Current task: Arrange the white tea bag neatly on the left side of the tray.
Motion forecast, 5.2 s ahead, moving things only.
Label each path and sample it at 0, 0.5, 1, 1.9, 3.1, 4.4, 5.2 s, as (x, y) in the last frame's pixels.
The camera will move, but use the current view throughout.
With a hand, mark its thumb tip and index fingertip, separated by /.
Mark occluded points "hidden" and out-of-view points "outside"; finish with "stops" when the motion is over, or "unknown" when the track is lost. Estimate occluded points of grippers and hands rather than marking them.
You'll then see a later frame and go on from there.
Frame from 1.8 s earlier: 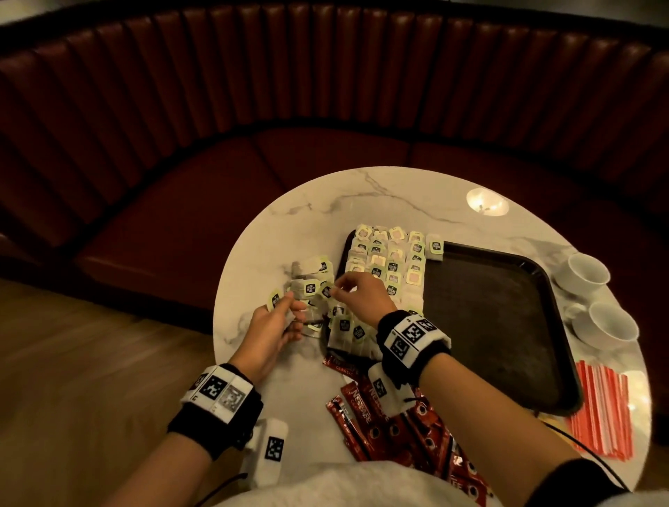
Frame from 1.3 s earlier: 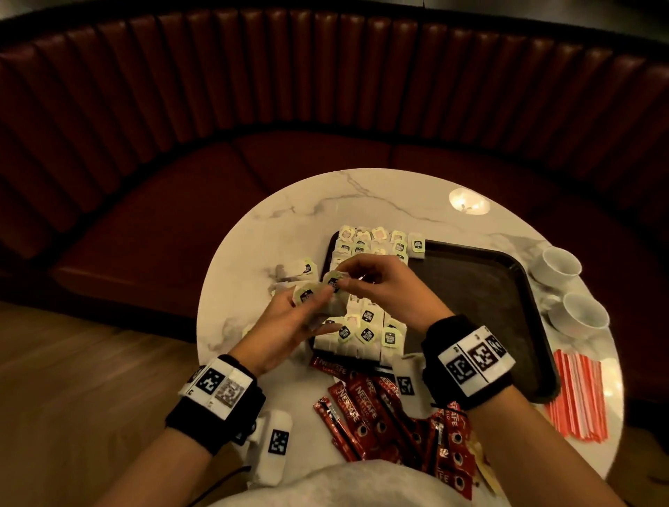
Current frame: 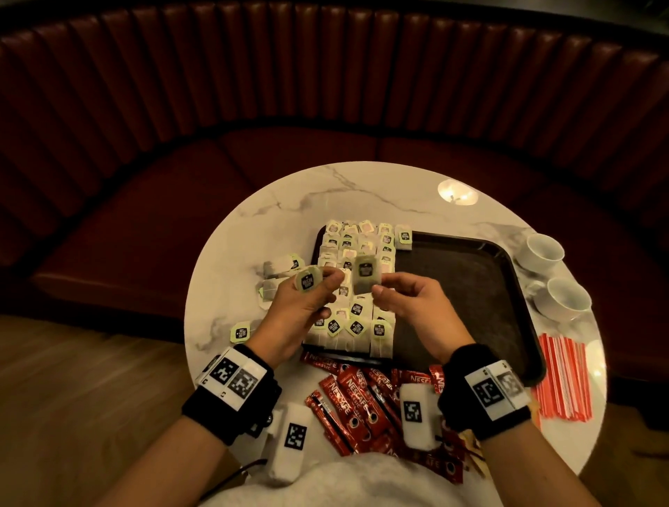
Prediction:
white tea bag with green tag: (365, 273) (413, 243) (403, 245) (404, 241) (404, 241) hidden hidden
white tea bag with green tag: hidden hidden hidden (345, 289) (395, 263) (402, 243) (402, 243)
white tea bag with green tag: (307, 280) (316, 300) (318, 299) (333, 277) (322, 279) (325, 273) (367, 270)
left hand: (340, 274)/(338, 273) (318, 268)/(330, 279) (319, 268)/(334, 282) (337, 261)/(364, 271) (344, 273)/(343, 270) (329, 260)/(332, 259) (353, 270)/(350, 258)
right hand: (376, 290)/(372, 280) (416, 256)/(418, 254) (407, 251)/(412, 249) (355, 297)/(349, 292) (401, 281)/(398, 272) (384, 255)/(377, 250) (381, 286)/(376, 277)

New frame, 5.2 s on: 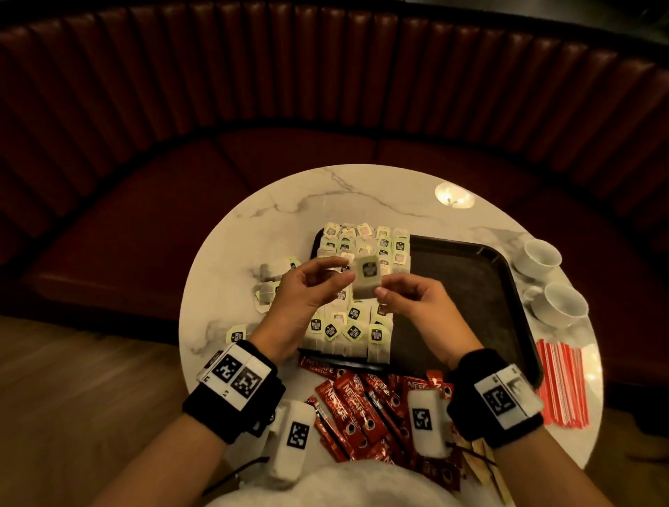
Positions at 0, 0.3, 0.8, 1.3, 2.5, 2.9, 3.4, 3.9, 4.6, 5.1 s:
white tea bag with green tag: (366, 275) (412, 265) (404, 274) (402, 274) hidden hidden hidden hidden hidden hidden
white tea bag with green tag: (236, 335) (241, 335) (248, 335) (243, 339) (268, 283) (329, 305) (310, 288) (321, 275) (328, 286) (330, 333)
white tea bag with green tag: (280, 268) (280, 268) (280, 268) (274, 267) (314, 273) (363, 302) (365, 287) (373, 291) (380, 288) (415, 287)
left hand: (352, 276)/(348, 262) (291, 290)/(296, 289) (240, 327)/(234, 319) (256, 341)/(233, 338) (281, 281)/(291, 270) (353, 292)/(363, 302) (347, 284)/(347, 281) (356, 274)/(355, 269) (360, 292)/(358, 286) (337, 309)/(335, 307)
right hand: (379, 291)/(375, 282) (417, 278)/(418, 275) (406, 267)/(412, 259) (275, 273)/(293, 255) (319, 290)/(313, 284) (354, 313)/(345, 286) (379, 291)/(381, 279) (380, 299)/(376, 288) (382, 299)/(382, 292) (421, 294)/(420, 293)

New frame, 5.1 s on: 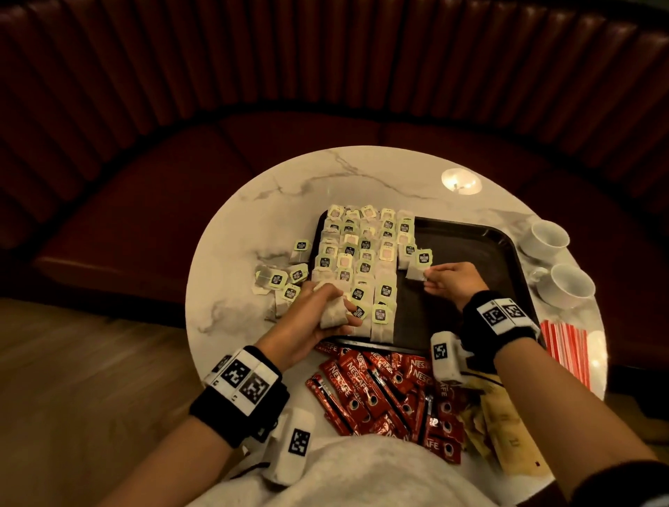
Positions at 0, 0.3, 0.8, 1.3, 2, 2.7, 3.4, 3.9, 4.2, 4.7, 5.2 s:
white tea bag with green tag: (333, 309) (330, 312) (333, 300) (352, 286) (326, 268) (340, 268) (338, 297) (341, 298) (355, 287) (373, 284) (418, 294)
white tea bag with green tag: hidden hidden hidden (361, 286) (381, 268) (381, 266) (414, 281) (407, 281) stops
left hand: (341, 287)/(339, 285) (339, 289)/(337, 287) (335, 286)/(348, 282) (360, 274)/(381, 271) (359, 263)/(355, 263) (367, 264)/(374, 262) (333, 287)/(334, 283) (349, 300)/(350, 291) (359, 292)/(348, 282) (367, 274)/(370, 273) (299, 267)/(305, 265)
right hand: (425, 274)/(424, 274) (417, 266)/(420, 269) (421, 258)/(416, 249) (371, 293)/(370, 273) (391, 283)/(393, 276) (390, 281)/(393, 259) (420, 290)/(422, 286) (408, 284)/(414, 278) (400, 277)/(399, 270) (379, 305)/(380, 294) (425, 303)/(420, 302)

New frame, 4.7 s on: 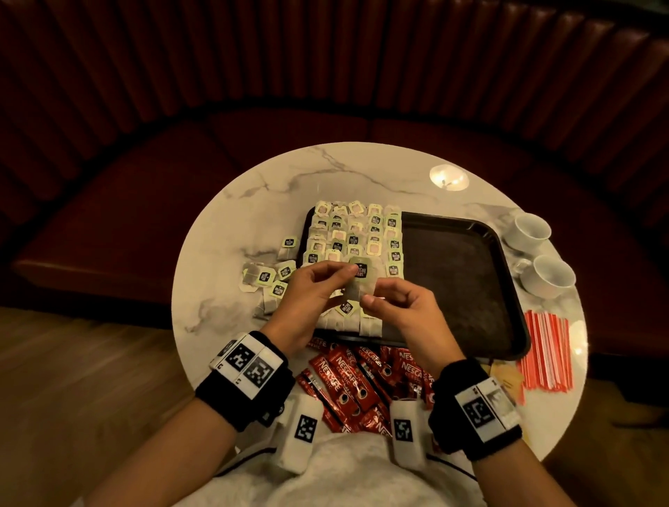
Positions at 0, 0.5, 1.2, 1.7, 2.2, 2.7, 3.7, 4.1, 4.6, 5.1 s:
white tea bag with green tag: (360, 278) (405, 288) (393, 294) hidden hidden hidden hidden hidden hidden hidden
white tea bag with green tag: (287, 247) (287, 247) (287, 247) (285, 246) (286, 245) (289, 227) hidden hidden hidden hidden
bunch of white tea bags: (258, 276) (262, 276) (266, 275) (249, 297) (233, 284) (263, 264) (231, 283) (233, 299) (241, 300) (269, 318)
white tea bag with green tag: hidden hidden (272, 298) (272, 298) (272, 298) (272, 298) (264, 306) (269, 302) (283, 271) (305, 301)
left hand: (353, 268)/(356, 267) (286, 264)/(292, 262) (266, 284)/(271, 258) (254, 302)/(247, 295) (232, 287)/(242, 276) (262, 266)/(263, 255) (239, 282)/(238, 279) (243, 294)/(242, 293) (259, 303)/(255, 301) (278, 339)/(270, 306)
right hand: (366, 299)/(367, 289) (412, 297)/(408, 296) (396, 277)/(398, 274) (297, 251)/(293, 250) (289, 247)/(291, 234) (289, 228)/(307, 224) (266, 308)/(259, 289) (275, 298)/(273, 289) (278, 271)/(294, 272) (306, 306)/(300, 299)

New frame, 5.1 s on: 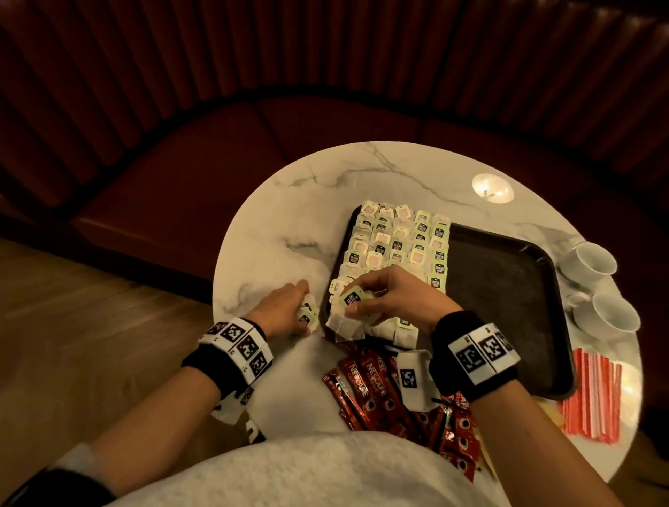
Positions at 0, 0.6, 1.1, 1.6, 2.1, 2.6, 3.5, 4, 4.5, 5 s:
bunch of white tea bags: (307, 313) (318, 288) (337, 295) (342, 282) (342, 282) (348, 283) (363, 278) (369, 279) (369, 273) (365, 271)
white tea bag with green tag: (349, 303) (346, 300) (351, 283) (362, 290) (383, 269) (375, 276) (392, 265) (405, 265) (404, 281) (414, 277)
left hand: (310, 333)/(306, 299) (342, 289)/(346, 287) (357, 313)/(369, 290) (360, 282)/(370, 270) (354, 278)/(369, 270) (370, 272)/(381, 266) (393, 272)/(389, 262) (399, 276)/(392, 265) (398, 283)/(395, 275) (396, 273)/(394, 268)
right hand: (348, 309)/(343, 300) (344, 307)/(334, 291) (346, 295)/(345, 262) (353, 294)/(363, 286) (382, 287)/(387, 281) (389, 280)/(380, 275) (403, 281)/(399, 271) (413, 273)/(412, 268) (402, 285)/(402, 276) (428, 270)/(425, 263)

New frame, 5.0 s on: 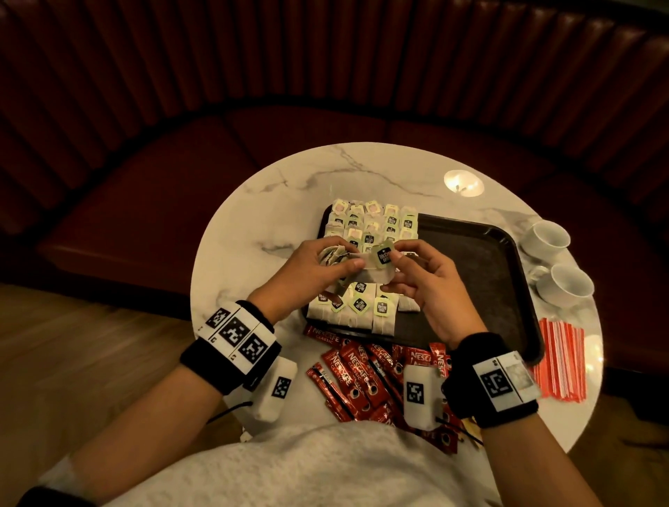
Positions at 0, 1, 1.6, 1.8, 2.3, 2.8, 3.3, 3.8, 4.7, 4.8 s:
bunch of white tea bags: (334, 261) (342, 277) (339, 272) (338, 274) (341, 278) (338, 281) (334, 272) (332, 284) (323, 270) (327, 266)
white tea bag with green tag: (379, 261) (385, 276) (374, 276) (370, 281) (377, 278) (381, 277) (376, 269) (372, 290) (368, 263) (369, 258)
left hand: (363, 261)/(362, 256) (368, 275)/(370, 277) (368, 274)/(366, 275) (363, 275)/(362, 276) (362, 278)/(363, 279) (363, 278)/(361, 281) (357, 267)/(357, 268) (360, 278)/(362, 283) (346, 257)/(351, 257) (349, 255)/(352, 255)
right hand: (393, 255)/(390, 249) (394, 251)/(389, 250) (367, 274)/(371, 268) (373, 275)/(373, 275) (370, 257)/(367, 257) (389, 251)/(383, 251) (394, 247)/(385, 248) (369, 286)/(377, 281) (403, 257)/(396, 254) (394, 260)/(388, 253)

